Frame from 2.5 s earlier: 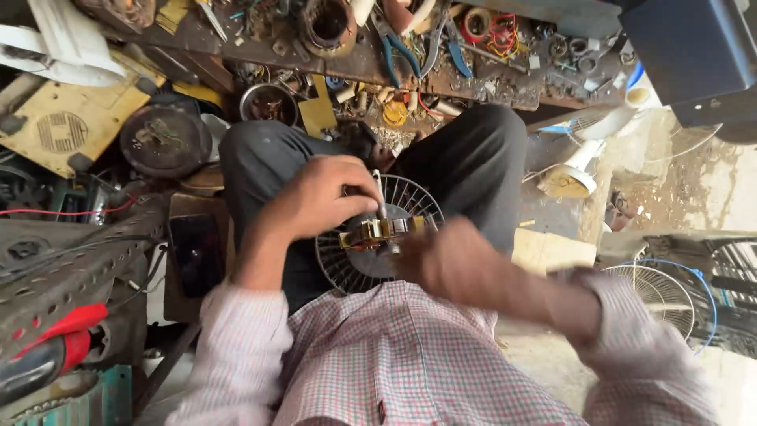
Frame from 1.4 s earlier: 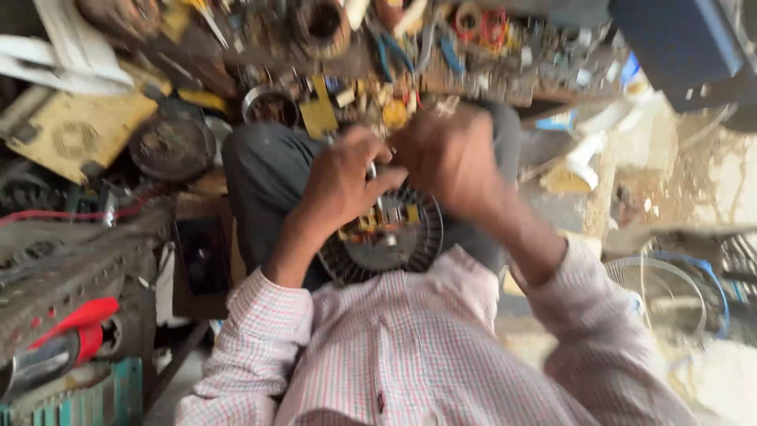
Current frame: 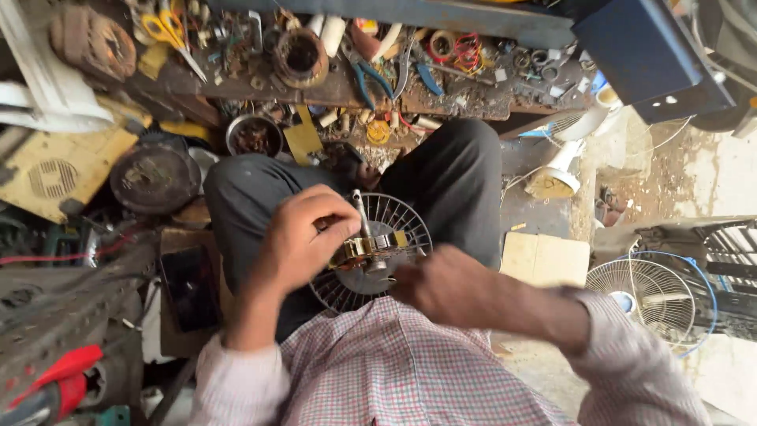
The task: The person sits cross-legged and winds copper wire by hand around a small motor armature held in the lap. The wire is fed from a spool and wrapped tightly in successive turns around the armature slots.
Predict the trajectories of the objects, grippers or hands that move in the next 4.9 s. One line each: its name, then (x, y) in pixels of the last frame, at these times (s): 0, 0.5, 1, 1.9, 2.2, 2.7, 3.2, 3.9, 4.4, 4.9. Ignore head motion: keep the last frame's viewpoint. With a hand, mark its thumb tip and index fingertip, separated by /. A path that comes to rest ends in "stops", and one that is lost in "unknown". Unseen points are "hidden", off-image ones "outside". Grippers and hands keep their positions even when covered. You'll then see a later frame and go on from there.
thin copper wire: (390, 280) (370, 207) (382, 196) (379, 277) (388, 209) (387, 193) (386, 175) (379, 203) (387, 242) (397, 289)
left hand: (372, 222)/(371, 213) (369, 202)/(363, 195) (371, 260)/(364, 254) (380, 217)/(374, 209) (373, 270)/(364, 262) (362, 255)/(362, 247) (378, 204)/(363, 200) (370, 251)/(367, 243) (375, 268)/(375, 242) (373, 219)/(375, 211)
right hand: (396, 283)/(398, 279) (389, 229)/(391, 224) (393, 197)/(392, 193) (392, 269)/(398, 265) (405, 211)/(405, 203) (424, 292)/(418, 285) (391, 178)/(389, 170) (386, 209)/(382, 203) (421, 240)/(419, 237) (410, 298)/(412, 295)

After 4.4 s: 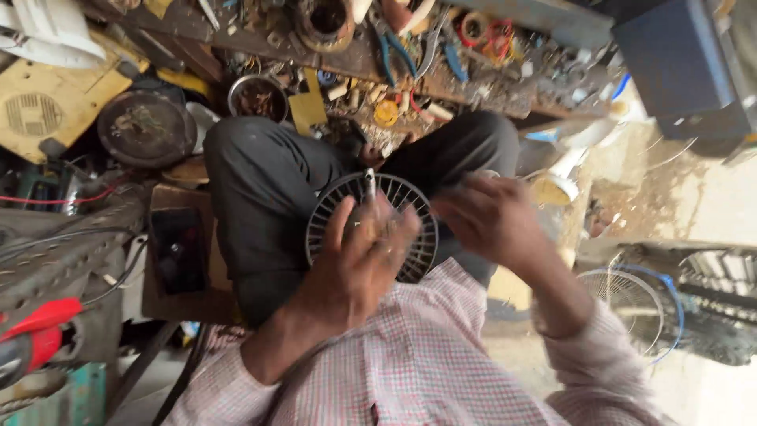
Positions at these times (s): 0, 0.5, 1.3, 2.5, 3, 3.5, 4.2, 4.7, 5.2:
motor armature with steel shaft and copper coils: (374, 228) (381, 228) (381, 227) (379, 226) (383, 229) (378, 229) (377, 230) (392, 226) (389, 235)
thin copper wire: (397, 227) (403, 276) hidden hidden hidden (388, 264) hidden hidden hidden
left hand: (385, 251)/(388, 225) (391, 201)/(393, 193) (383, 253)/(382, 243) (386, 250)/(386, 237) (395, 214)/(392, 207) (400, 199)/(396, 191) (350, 254)/(345, 210) (363, 220)/(354, 179) (381, 210)/(372, 202)
right hand: (430, 228)/(429, 225) (416, 287)/(419, 284) (422, 208)/(420, 203) (418, 223)/(418, 215) (421, 266)/(411, 257) (408, 252)/(411, 254) (420, 227)/(421, 193) (434, 233)/(419, 225) (428, 243)/(416, 231)

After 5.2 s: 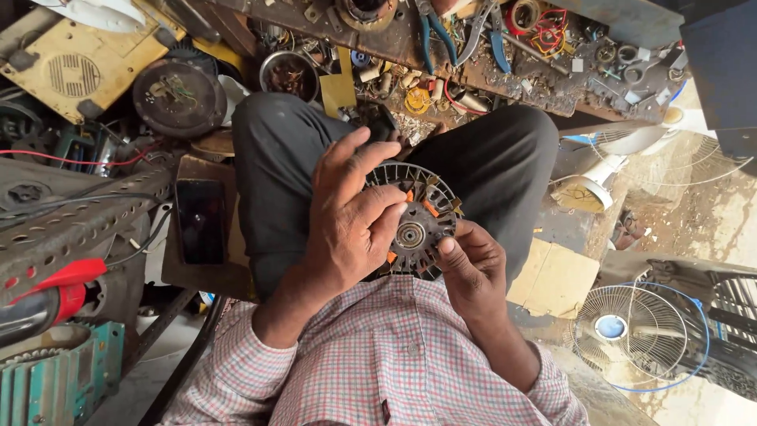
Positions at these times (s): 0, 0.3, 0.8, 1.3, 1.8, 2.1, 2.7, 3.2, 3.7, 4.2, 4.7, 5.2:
motor armature with steel shaft and copper coils: (409, 230) (417, 229) (412, 229) (396, 227) (395, 224) (397, 226) (405, 224) (400, 227) (395, 224) (401, 221) stops
thin copper wire: hidden hidden hidden hidden hidden hidden hidden (410, 264) (416, 158) (416, 155) (419, 191) hidden
left hand: (405, 204)/(396, 195) (386, 230)/(370, 216) (371, 232)/(366, 191) (361, 242)/(362, 206) (394, 241)/(393, 229) (399, 235)/(396, 228) (405, 220)/(407, 217) (423, 198)/(417, 187) (415, 185)/(407, 174) (406, 202)/(398, 197) (395, 234)/(397, 228) (406, 240)/(410, 227)
right hand: (449, 241)/(438, 228) (455, 247)/(443, 232) (451, 240)/(444, 220) (440, 236)/(433, 210) (420, 229)/(400, 219) (421, 224)/(413, 222) (444, 266)/(440, 256) (421, 263)/(420, 257) (420, 197)/(427, 195) (429, 171)/(428, 165) (436, 200)/(436, 193) (442, 239)/(434, 229)

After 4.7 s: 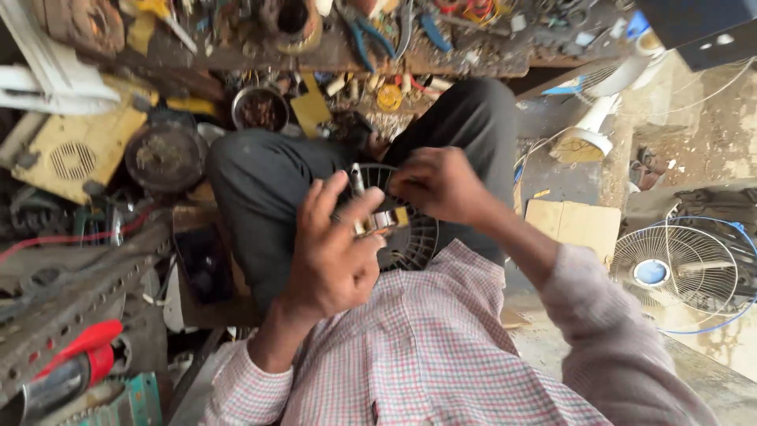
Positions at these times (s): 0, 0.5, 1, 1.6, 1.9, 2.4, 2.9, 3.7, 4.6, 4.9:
thin copper wire: (390, 187) hidden hidden (401, 261) (397, 215) (379, 252) (376, 158) (384, 225) (382, 139) (379, 145)
left hand: (368, 235)/(368, 229) (377, 238)/(378, 226) (380, 198)/(384, 189) (372, 212)/(371, 200) (373, 253)/(375, 235) (377, 193)/(373, 188) (385, 185)/(373, 179) (367, 195)/(362, 189) (376, 191)/(370, 185) (368, 219)/(373, 210)
right hand: (409, 191)/(407, 185) (418, 228)/(407, 221) (411, 249)/(416, 249) (411, 270)/(403, 263) (420, 218)/(416, 210) (396, 249)/(397, 243) (389, 192)/(400, 190) (388, 225)/(391, 214) (397, 138)/(396, 138) (414, 281)/(409, 275)

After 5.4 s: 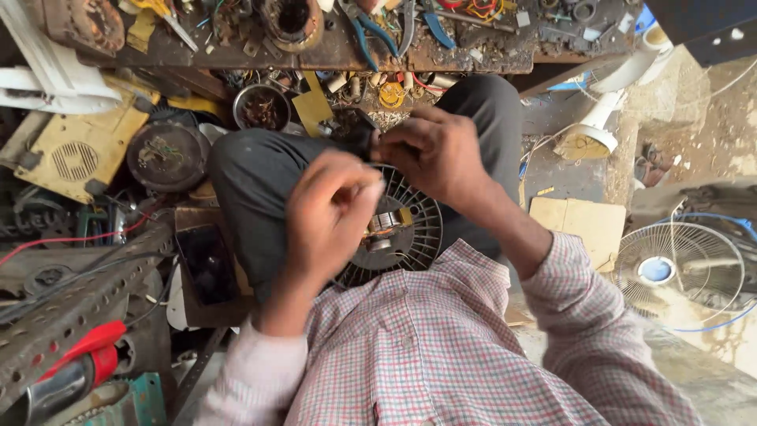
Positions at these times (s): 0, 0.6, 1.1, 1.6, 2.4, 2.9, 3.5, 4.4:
thin copper wire: (375, 155) (382, 147) (391, 183) hidden hidden (374, 222) (393, 211) (419, 194)
left hand: (375, 196)/(371, 189) (378, 196)/(369, 191) (373, 236)/(372, 229) (383, 233)/(380, 230) (388, 189)/(378, 187) (357, 194)/(363, 179) (387, 241)/(393, 234) (386, 250)/(382, 241)
right hand: (384, 166)/(391, 157) (400, 159)/(399, 159) (408, 182)/(409, 177) (424, 223)/(424, 220) (391, 158)/(392, 153) (390, 223)/(391, 216) (444, 252)/(441, 245) (417, 211)/(413, 202)

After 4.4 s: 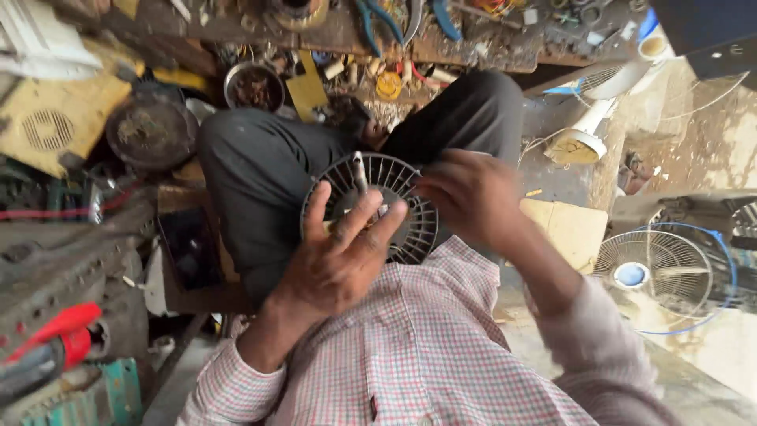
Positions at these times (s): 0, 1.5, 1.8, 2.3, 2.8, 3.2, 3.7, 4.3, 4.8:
thin copper wire: (415, 189) (395, 251) (401, 205) (396, 263) (377, 154) (387, 163) (410, 200) hidden hidden
left hand: (379, 245)/(376, 235) (354, 200)/(360, 191) (375, 246)/(374, 231) (371, 193)/(377, 183) (387, 175)/(375, 165) (371, 183)/(375, 171) (377, 247)/(382, 233) (390, 239)/(395, 213) (394, 228)/(389, 222)
right hand: (412, 207)/(409, 197) (411, 262)/(399, 253) (413, 205)/(412, 199) (412, 268)/(404, 262) (394, 165)/(392, 160) (382, 203)/(386, 192) (420, 208)/(421, 203) (400, 234)/(402, 215) (390, 232)/(392, 210)

